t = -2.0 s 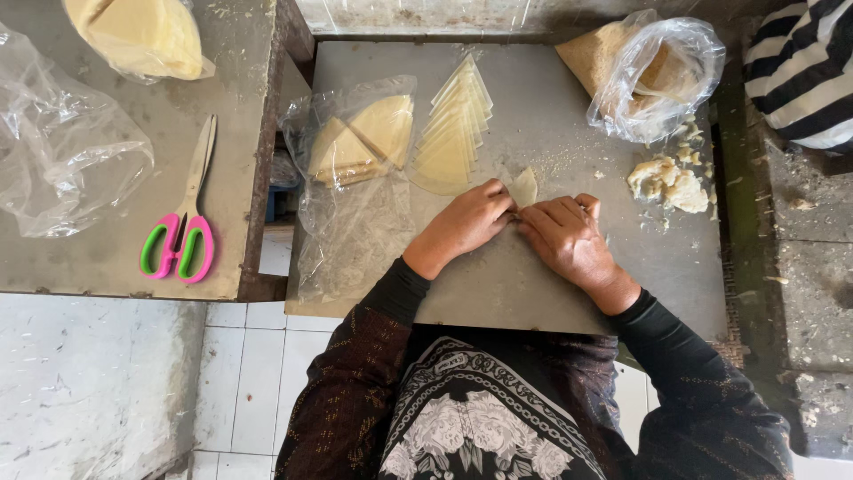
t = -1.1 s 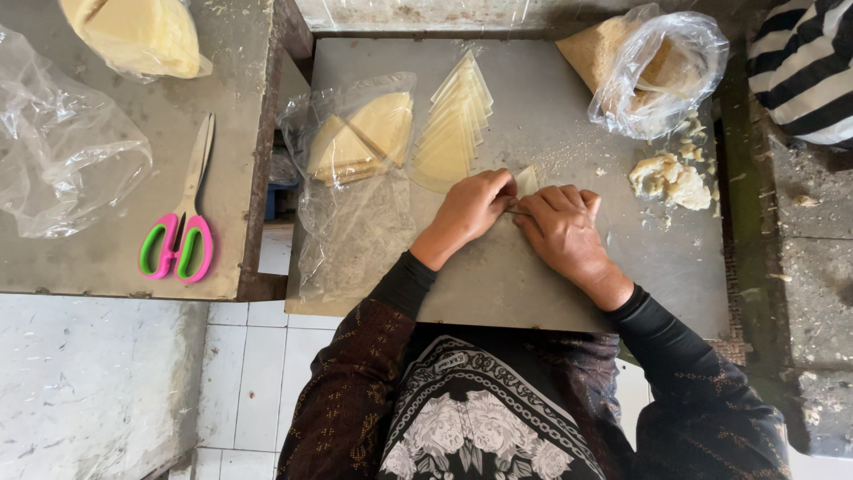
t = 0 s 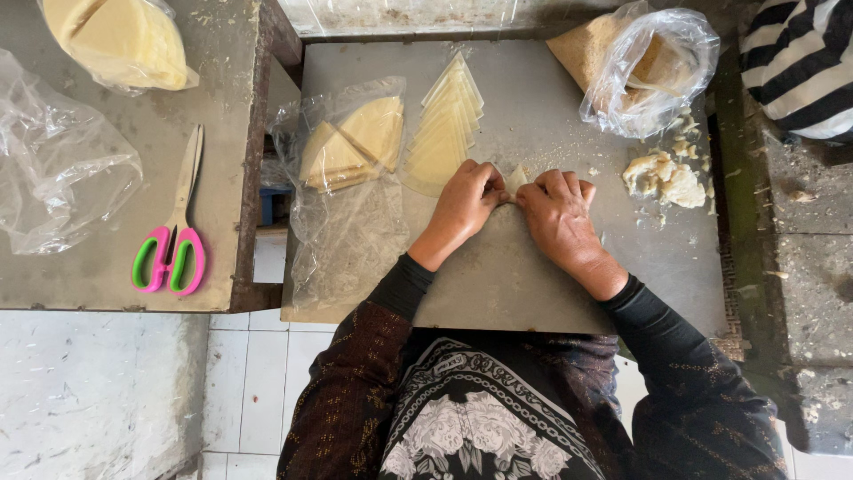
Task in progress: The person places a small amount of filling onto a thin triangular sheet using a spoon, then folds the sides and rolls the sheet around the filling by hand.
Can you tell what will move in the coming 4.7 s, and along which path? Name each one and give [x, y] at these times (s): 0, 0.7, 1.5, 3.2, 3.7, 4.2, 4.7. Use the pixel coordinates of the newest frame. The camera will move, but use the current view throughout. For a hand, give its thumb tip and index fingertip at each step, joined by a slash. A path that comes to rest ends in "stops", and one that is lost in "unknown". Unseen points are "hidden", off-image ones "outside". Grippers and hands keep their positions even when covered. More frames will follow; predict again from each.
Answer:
thin triangular pastry sheet: [435, 165] [435, 165] [435, 165] [436, 168] [438, 159] [532, 135] [509, 212]
left hand: [507, 194]/[497, 186] [505, 187]/[503, 182] [502, 184]/[499, 171] [429, 178]/[412, 175] [437, 163]/[428, 164] [441, 151]/[436, 154] [494, 190]/[488, 188]
right hand: [524, 202]/[521, 195] [523, 199]/[521, 192] [533, 204]/[522, 172] unknown

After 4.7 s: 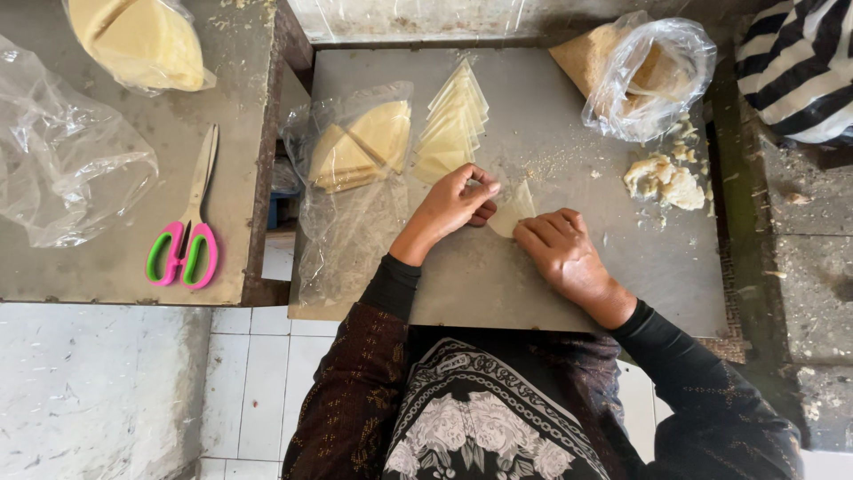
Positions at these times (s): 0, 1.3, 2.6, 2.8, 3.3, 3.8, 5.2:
small pale plastic spoon: [644, 92] [651, 91] [655, 88] [679, 90] [573, 196] [535, 224] hidden
left hand: [498, 190]/[491, 189] [502, 220]/[489, 213] [499, 223]/[490, 210] stops
right hand: [532, 245]/[522, 229] [660, 92]/[665, 94] [682, 96]/[671, 97] [699, 103]/[691, 102] [613, 205]/[603, 201] [577, 250]/[564, 228] [674, 65]/[662, 66]

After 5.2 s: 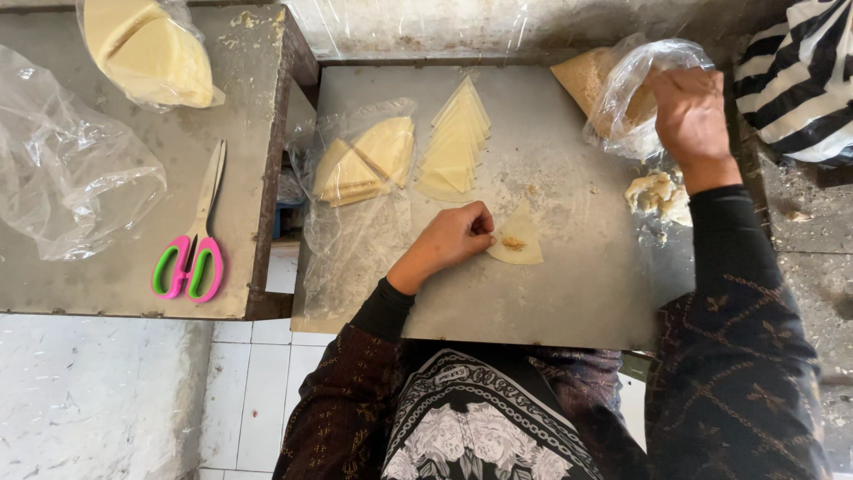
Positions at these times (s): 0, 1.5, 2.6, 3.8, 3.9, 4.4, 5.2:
small pale plastic spoon: hidden [547, 234] [556, 232] [641, 121] stops
left hand: [492, 240]/[486, 229] [492, 239]/[484, 230] [494, 239]/[486, 230] [503, 245]/[496, 232] [502, 245]/[496, 232] [503, 246]/[499, 232] [502, 268]/[501, 245]
right hand: [670, 89]/[659, 90] [586, 236]/[574, 229] [594, 239]/[584, 235] [548, 269]/[537, 253] [549, 270]/[536, 253] [531, 250]/[529, 241] [530, 265]/[522, 250]

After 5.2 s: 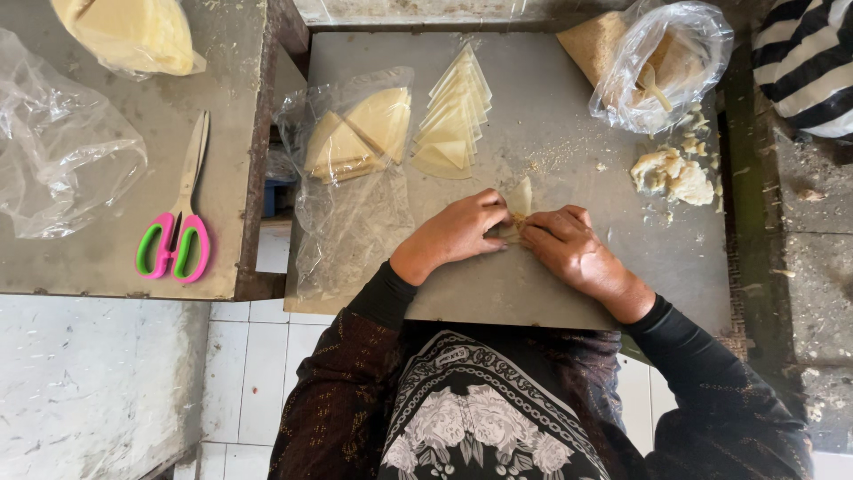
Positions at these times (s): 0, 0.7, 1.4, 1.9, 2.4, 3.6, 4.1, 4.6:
thin triangular pastry sheet: [517, 217] [522, 212] [520, 206] [521, 205] [524, 203] [524, 201] [522, 201] [519, 216]
left hand: [504, 248]/[504, 224] [507, 237]/[509, 224] [511, 210]/[510, 199] [511, 221]/[508, 212] [509, 220]/[506, 210] [510, 201]/[505, 198] [510, 204]/[505, 195] [510, 216]/[506, 206]
right hand: [534, 245]/[526, 229] [531, 232]/[529, 220] [532, 221]/[528, 212] [523, 222]/[525, 210] [522, 218]/[523, 210] [525, 212]/[528, 197] [527, 206]/[528, 193] [540, 237]/[529, 211]

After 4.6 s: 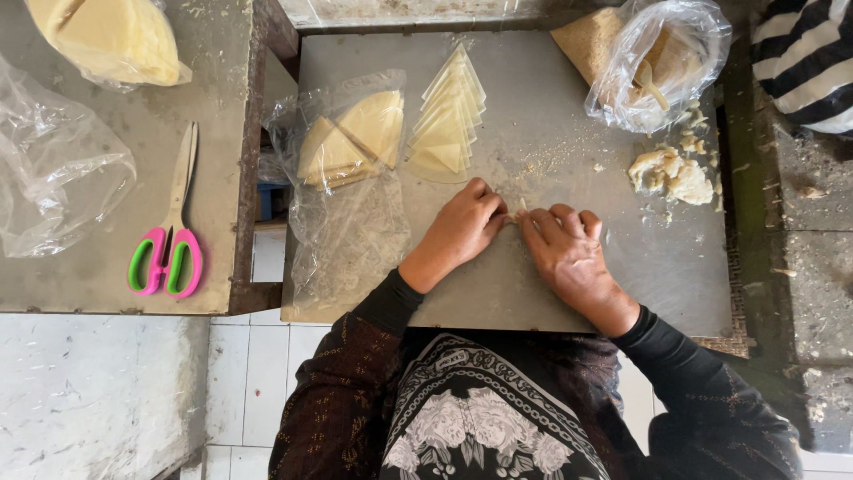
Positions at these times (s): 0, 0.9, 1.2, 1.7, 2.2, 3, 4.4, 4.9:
thin triangular pastry sheet: [513, 217] [515, 192] [512, 188] hidden hidden hidden hidden hidden
thin triangular pastry sheet: [439, 155] [439, 155] [439, 155] [437, 149] [439, 144] [451, 194] [510, 195] [515, 201]
left hand: [505, 218]/[500, 207] [502, 193]/[498, 185] [498, 188]/[494, 179] [414, 157]/[409, 146] [421, 159]/[415, 155] [460, 169]/[458, 166] [490, 191]/[490, 194] [495, 204]/[488, 198]
right hand: [534, 238]/[523, 212] [533, 194]/[521, 183] [522, 194]/[525, 181] [811, 70]/[800, 83] [518, 166]/[512, 161] [488, 185]/[489, 160] [511, 226]/[499, 207] [551, 203]/[536, 195]

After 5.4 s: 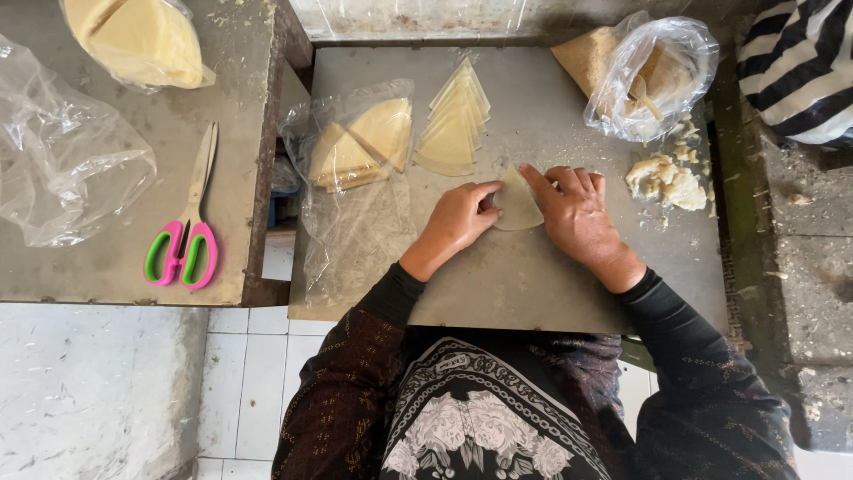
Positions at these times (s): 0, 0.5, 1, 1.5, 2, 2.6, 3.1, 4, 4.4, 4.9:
small pale plastic spoon: [646, 99] [647, 94] [655, 89] [650, 96] [680, 98] [535, 204] [525, 202] [675, 87] [646, 103] [646, 103]
left hand: [499, 213]/[500, 187] [499, 209]/[494, 189] [498, 209]/[494, 192] [497, 211]/[491, 197] [490, 211]/[486, 196] [487, 209]/[484, 196] [487, 209]/[483, 196] [492, 204]/[490, 196] [498, 210]/[498, 199] [501, 218]/[499, 202]
right hand: [550, 197]/[529, 170] [663, 109]/[675, 102] [672, 87]/[679, 78] [669, 102]/[669, 105] [700, 112]/[694, 108] [562, 202]/[558, 197] [565, 217]/[551, 202] [708, 96]/[704, 90] [561, 211]/[561, 193] [537, 217]/[528, 205]

